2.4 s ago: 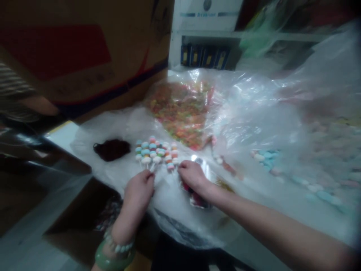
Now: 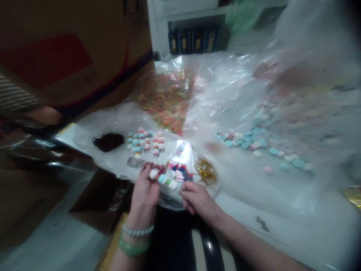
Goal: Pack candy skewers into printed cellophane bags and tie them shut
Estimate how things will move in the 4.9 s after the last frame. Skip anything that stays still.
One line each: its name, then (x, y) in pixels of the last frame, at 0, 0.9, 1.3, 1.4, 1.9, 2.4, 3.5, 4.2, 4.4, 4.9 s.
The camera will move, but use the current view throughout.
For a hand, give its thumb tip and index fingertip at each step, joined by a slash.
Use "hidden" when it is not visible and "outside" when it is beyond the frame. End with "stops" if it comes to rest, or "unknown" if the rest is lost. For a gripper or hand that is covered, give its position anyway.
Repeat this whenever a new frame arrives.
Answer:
candy skewer with green gummy: (164, 180) (176, 162) (163, 158) (166, 156) (173, 175) (170, 176) (172, 179) (174, 180) (175, 180) (173, 176)
printed cellophane bag: (141, 165) (151, 166) (158, 164) (161, 166) (143, 169) (143, 169) (148, 168) (157, 166) (157, 166) (152, 168)
left hand: (151, 164)/(149, 164) (153, 167)/(153, 165) (166, 166)/(164, 169) (169, 167)/(168, 169) (144, 167)/(144, 166) (142, 167)/(142, 166) (159, 165)/(161, 166) (164, 165)/(167, 167) (166, 166)/(167, 169) (163, 167)/(162, 166)
right hand: (180, 193)/(182, 198) (184, 183)/(187, 184) (172, 182)/(175, 184) (174, 180)/(177, 182) (191, 187)/(191, 191) (197, 190)/(187, 192) (187, 192)/(184, 194) (186, 193)/(186, 193) (187, 193)/(189, 192) (186, 189)/(186, 191)

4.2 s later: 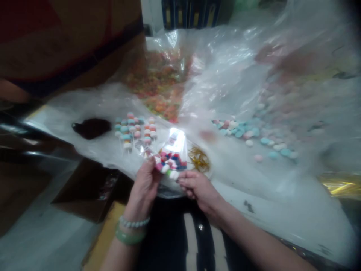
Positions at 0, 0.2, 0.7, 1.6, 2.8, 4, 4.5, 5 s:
right hand: (179, 182)/(179, 182) (180, 182)/(182, 181) (179, 178)/(178, 179) (183, 179)/(178, 185) (184, 179)/(183, 176) (181, 177)/(181, 176) (180, 179)/(184, 177) (181, 182)/(178, 180)

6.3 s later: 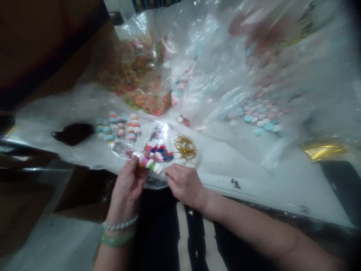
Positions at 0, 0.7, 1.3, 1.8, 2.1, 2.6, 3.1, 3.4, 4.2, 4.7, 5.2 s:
candy skewer with green gummy: (150, 163) (155, 166) (155, 162) (157, 162) (156, 163) (153, 165) (153, 164) (154, 164) (153, 164) (152, 165) (153, 161)
printed cellophane bag: (130, 154) (136, 150) (139, 150) (136, 151) (136, 151) (131, 154) stops
left hand: (138, 155)/(138, 153) (145, 153)/(147, 151) (149, 153)/(150, 152) (147, 153)/(147, 151) (149, 154)/(149, 151) (139, 151)/(144, 149) (144, 152)/(146, 153) (139, 153)/(141, 153) (139, 153)/(143, 151) (136, 152)/(142, 150) (139, 151)/(144, 150)
right hand: (169, 176)/(166, 180) (169, 175)/(154, 164) (169, 171)/(156, 164) (170, 169)/(173, 172) (171, 169)/(171, 174) (166, 171)/(167, 174) (168, 171)/(168, 175) (167, 170)/(168, 172) (166, 175)/(169, 176) (168, 174)/(166, 178) (167, 171)/(168, 173)

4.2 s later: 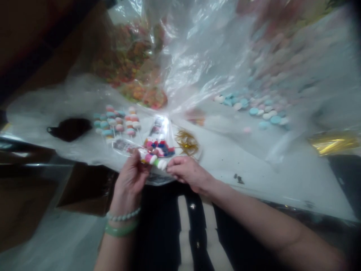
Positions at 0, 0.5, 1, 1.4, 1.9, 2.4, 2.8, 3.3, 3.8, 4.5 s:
left hand: (138, 149)/(143, 146) (135, 148)/(141, 146) (138, 147)/(143, 145) (142, 149)/(142, 149) (140, 148)/(141, 147) (146, 149)/(143, 147) (141, 151)/(138, 148) (143, 150)/(140, 148) (137, 152)/(131, 148) (137, 148)/(138, 146)
right hand: (167, 171)/(170, 172) (169, 170)/(167, 174) (168, 167)/(169, 170) (168, 167)/(169, 167) (167, 168)/(167, 170) (167, 171)/(168, 170) (172, 165)/(170, 167) (168, 169)/(170, 168) (165, 175)/(168, 173) (171, 170)/(167, 172)

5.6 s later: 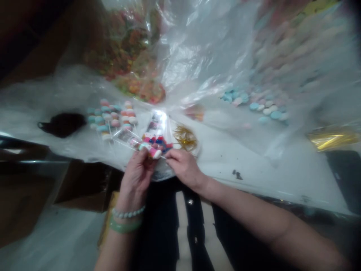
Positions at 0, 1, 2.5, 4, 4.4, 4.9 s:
candy skewer with green gummy: (148, 151) (144, 153) (145, 151) (142, 144) (135, 147) (130, 160)
printed cellophane bag: (134, 142) (127, 146) (132, 146) (139, 142) (133, 146) (128, 160)
left hand: (148, 145)/(150, 145) (131, 139)/(135, 138) (134, 141)/(142, 140) (162, 150)/(164, 147) (150, 144)/(154, 147) (153, 162)/(156, 155)
right hand: (167, 160)/(165, 164) (161, 164)/(163, 167) (166, 160)/(162, 160) (164, 157)/(154, 152) (159, 162)/(153, 164) (148, 162)/(154, 170)

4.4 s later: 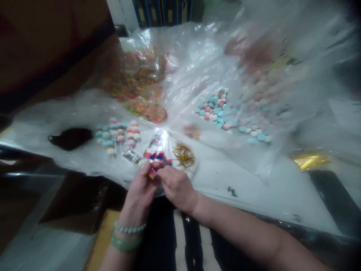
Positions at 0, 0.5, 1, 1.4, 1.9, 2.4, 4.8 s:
candy skewer with green gummy: (140, 162) (135, 174) (166, 166) (159, 163) (158, 163) (164, 158) hidden
printed cellophane bag: (138, 161) (133, 173) (166, 166) (159, 163) (158, 162) (164, 157) hidden
gold twist tie: hidden hidden hidden hidden (183, 154) (163, 173) hidden
left hand: (154, 159)/(157, 162) (156, 176)/(159, 170) (160, 181)/(160, 184) (159, 177)/(158, 183) (159, 175)/(159, 182) (166, 170)/(162, 179) (125, 203)/(146, 193)
right hand: (160, 176)/(155, 178) (151, 176)/(156, 184) (162, 172)/(164, 166) (185, 173)/(184, 175) (189, 154)/(186, 156) (167, 174)/(167, 179) unknown

